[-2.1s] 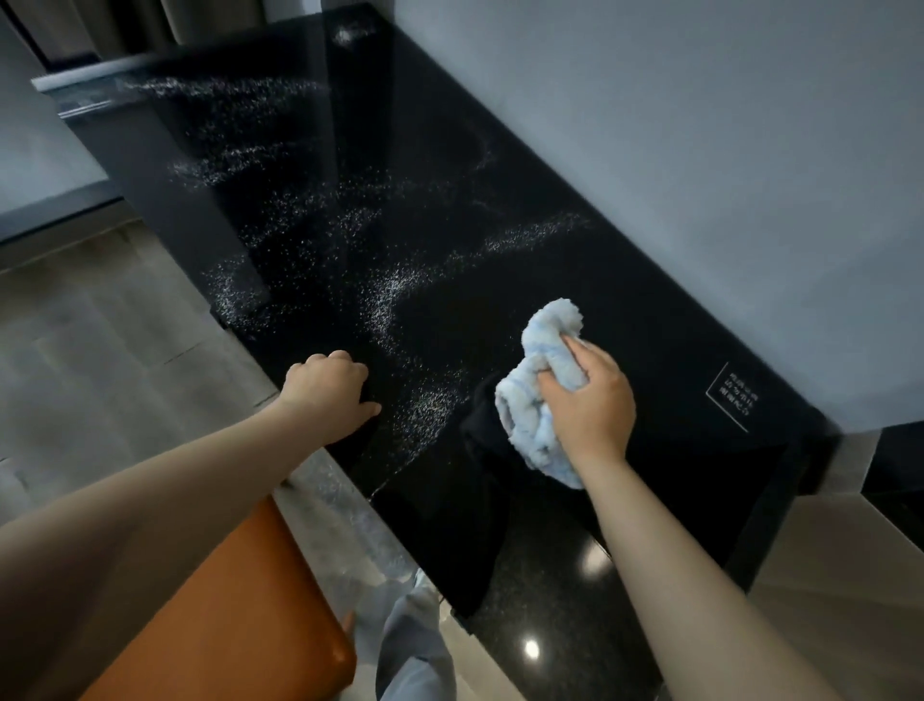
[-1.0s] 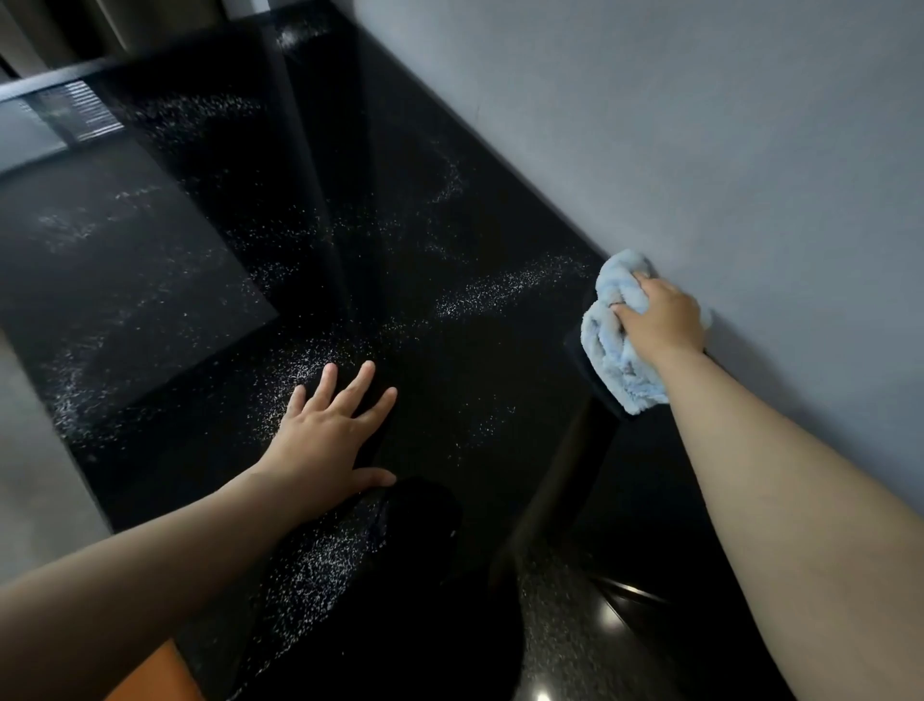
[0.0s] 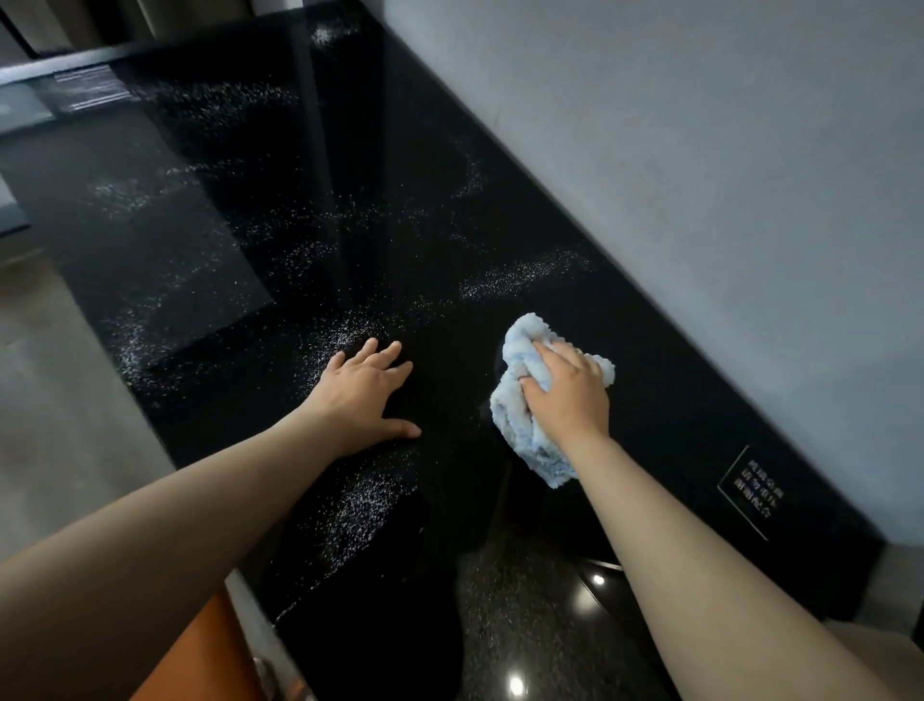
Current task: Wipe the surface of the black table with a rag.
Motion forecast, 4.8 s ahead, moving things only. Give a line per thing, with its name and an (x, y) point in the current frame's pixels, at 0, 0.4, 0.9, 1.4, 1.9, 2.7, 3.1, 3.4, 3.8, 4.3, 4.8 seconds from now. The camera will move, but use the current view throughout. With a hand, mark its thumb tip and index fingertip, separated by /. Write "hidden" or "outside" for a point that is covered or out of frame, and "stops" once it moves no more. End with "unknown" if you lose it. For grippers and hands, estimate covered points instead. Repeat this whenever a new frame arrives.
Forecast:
light blue rag: (540, 397) (496, 436) (430, 498) (371, 552) (306, 615) (264, 607) (446, 434) (544, 347) (586, 289) stops
left hand: (424, 428)/(414, 351) (339, 479)/(342, 398) (250, 513)/(244, 400) (246, 512)/(246, 399) (242, 517)/(244, 401) (132, 522)/(152, 432) (244, 435)/(251, 356) (332, 373)/(320, 305) (400, 372)/(365, 287) (403, 380)/(367, 288) (405, 378)/(367, 287)
right hand: (527, 374)/(530, 351) (484, 412)/(489, 384) (410, 476)/(429, 429) (348, 531)/(373, 480) (279, 594)/(314, 526) (254, 578)/(276, 523) (447, 389)/(453, 359) (551, 314)/(559, 280) (595, 255)/(594, 249) (593, 254)/(596, 251) (586, 257)/(587, 260)

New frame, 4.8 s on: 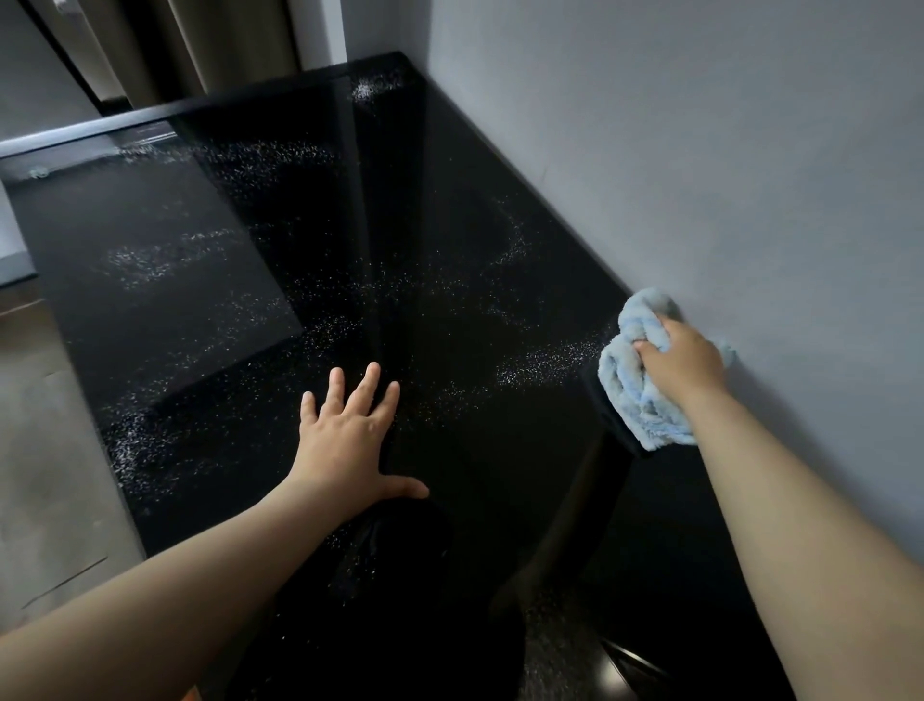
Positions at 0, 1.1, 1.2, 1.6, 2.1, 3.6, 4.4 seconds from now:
light blue rag: (647, 370) (565, 449) (552, 461) (504, 506) (412, 590) outside hidden
left hand: (431, 486)/(394, 372) (419, 471)/(393, 371) (409, 467)/(390, 375) (328, 497)/(322, 413) (225, 566)/(227, 464) outside unknown
right hand: (646, 338)/(646, 338) (551, 422)/(567, 387) (540, 433)/(557, 394) (488, 478)/(510, 433) (391, 565)/(418, 501) outside unknown

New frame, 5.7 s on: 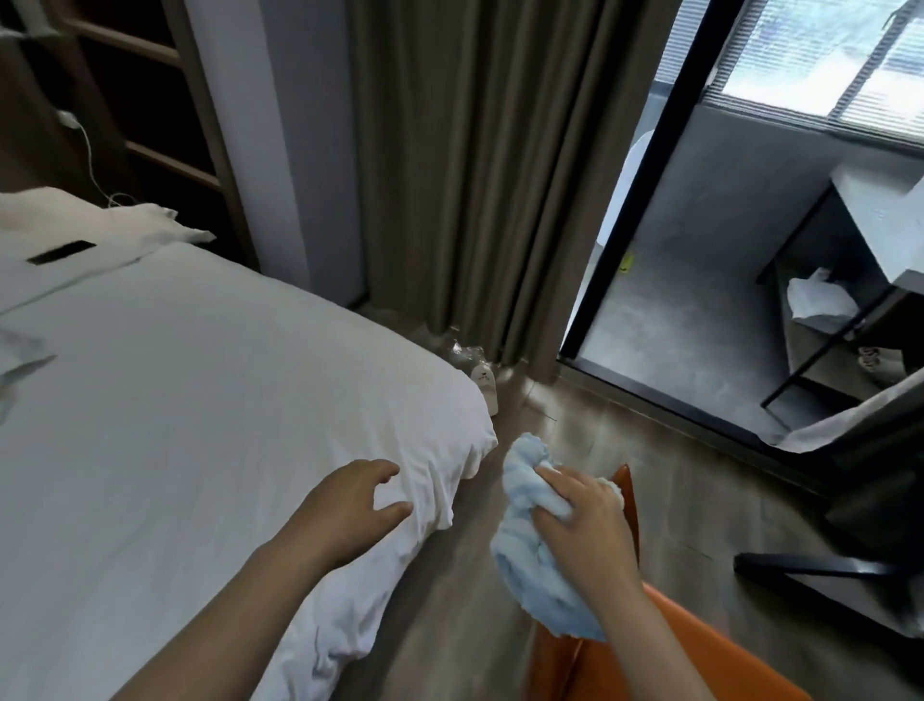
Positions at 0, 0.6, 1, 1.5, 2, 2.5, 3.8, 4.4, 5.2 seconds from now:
light blue rag: (546, 538) (594, 379) (645, 338) (740, 309) (867, 340) outside outside outside outside
left hand: (412, 494)/(402, 456) (495, 323)/(494, 305) (563, 287)/(565, 277) (679, 256)/(683, 247) (811, 286)/(826, 287) outside outside outside outside
right hand: (535, 507)/(531, 469) (596, 356)/(588, 348) (656, 322)/(648, 314) (748, 297)/(752, 286) (889, 333)/(894, 327) outside outside outside outside

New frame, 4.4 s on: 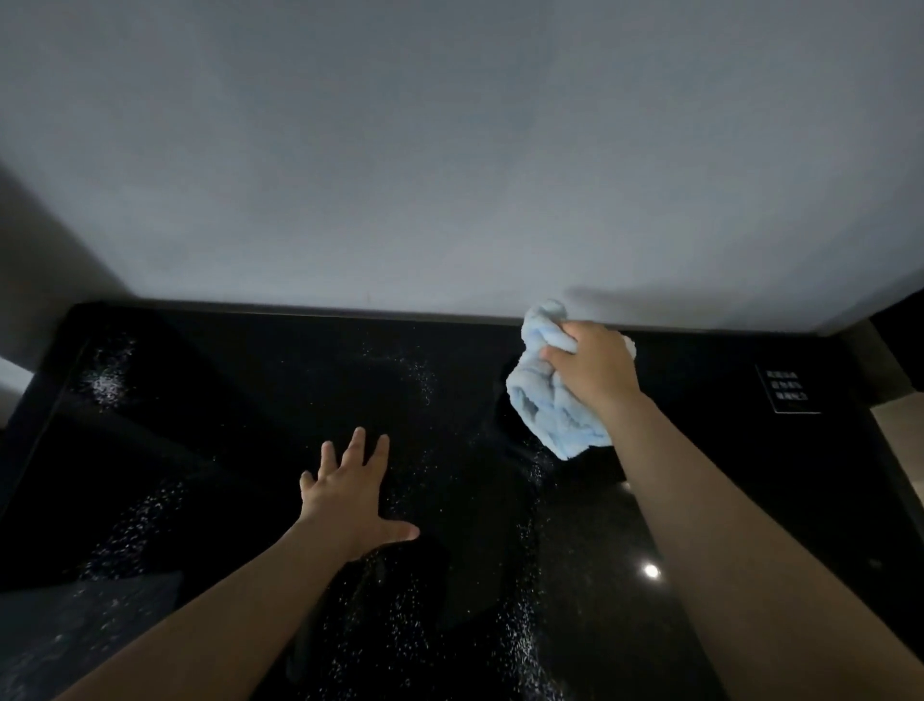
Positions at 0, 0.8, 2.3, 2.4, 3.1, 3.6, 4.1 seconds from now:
light blue rag: (557, 383) (538, 380) (557, 543) (559, 558) outside outside outside
left hand: (421, 530)/(382, 429) (416, 545)/(386, 435) (431, 577)/(406, 466) (434, 621)/(413, 502) outside/(410, 559) stops
right hand: (554, 343)/(553, 356) (534, 354)/(538, 357) (552, 517)/(553, 482) (554, 531)/(554, 496) (571, 690)/(576, 634) outside outside

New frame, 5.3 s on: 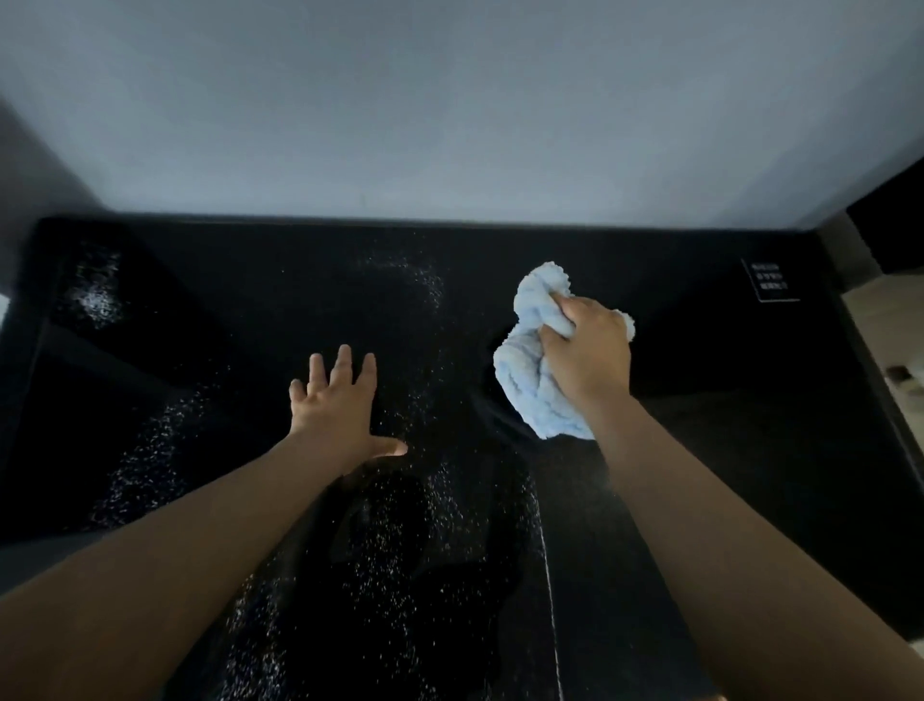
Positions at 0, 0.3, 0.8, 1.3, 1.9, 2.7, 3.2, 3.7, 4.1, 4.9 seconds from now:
light blue rag: (549, 353) (527, 294) (506, 263) (509, 286) (513, 362) (524, 480) (530, 556) (537, 641) (543, 699) outside
left hand: (408, 446)/(368, 346) (409, 444)/(367, 335) (407, 443)/(367, 331) (407, 443)/(368, 328) (406, 443)/(368, 329) (405, 570)/(369, 448) (397, 651)/(367, 494) (390, 655)/(372, 494) stops
right hand: (555, 322)/(548, 318) (535, 256)/(531, 275) (496, 231)/(499, 239) (501, 259)/(506, 267) (500, 341)/(512, 313) (515, 459)/(525, 421) (522, 534)/(534, 490) (529, 617)/(545, 562) (538, 682)/(549, 627) outside/(572, 688)

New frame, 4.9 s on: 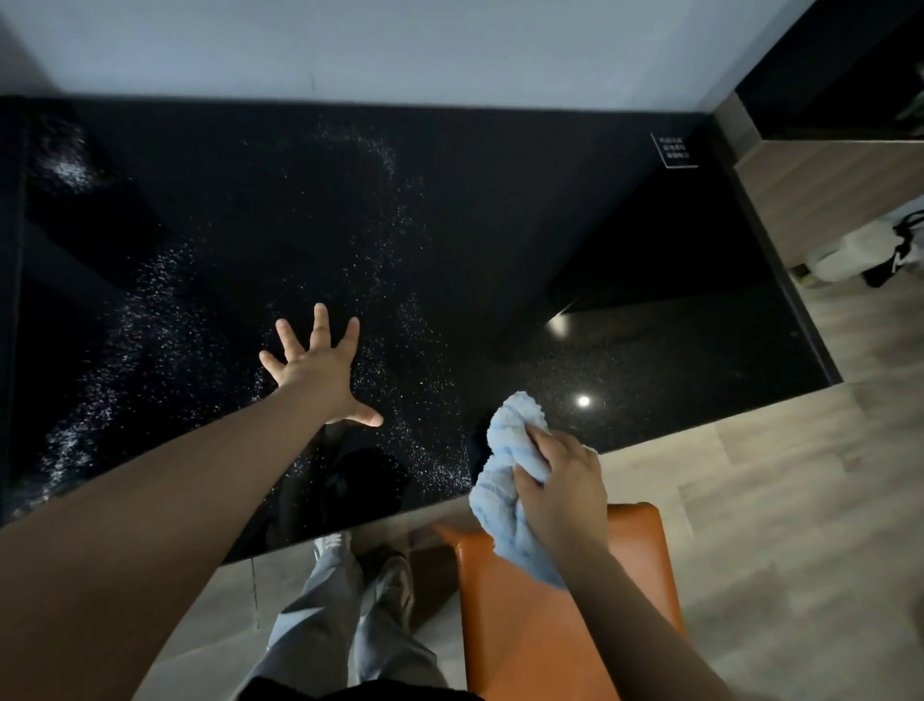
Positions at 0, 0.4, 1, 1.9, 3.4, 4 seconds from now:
light blue rag: (521, 486) (481, 341) (429, 182) (401, 140) (415, 209) (425, 259)
left hand: (384, 425)/(354, 316) (345, 343)/(310, 284) (325, 281)/(280, 207) (326, 283)/(273, 203) (326, 283)/(275, 203) (331, 315)/(286, 237)
right hand: (522, 468)/(528, 431) (487, 315)/(490, 284) (426, 155)/(428, 134) (390, 101)/(395, 123) (402, 187)/(408, 182) (412, 239)/(419, 223)

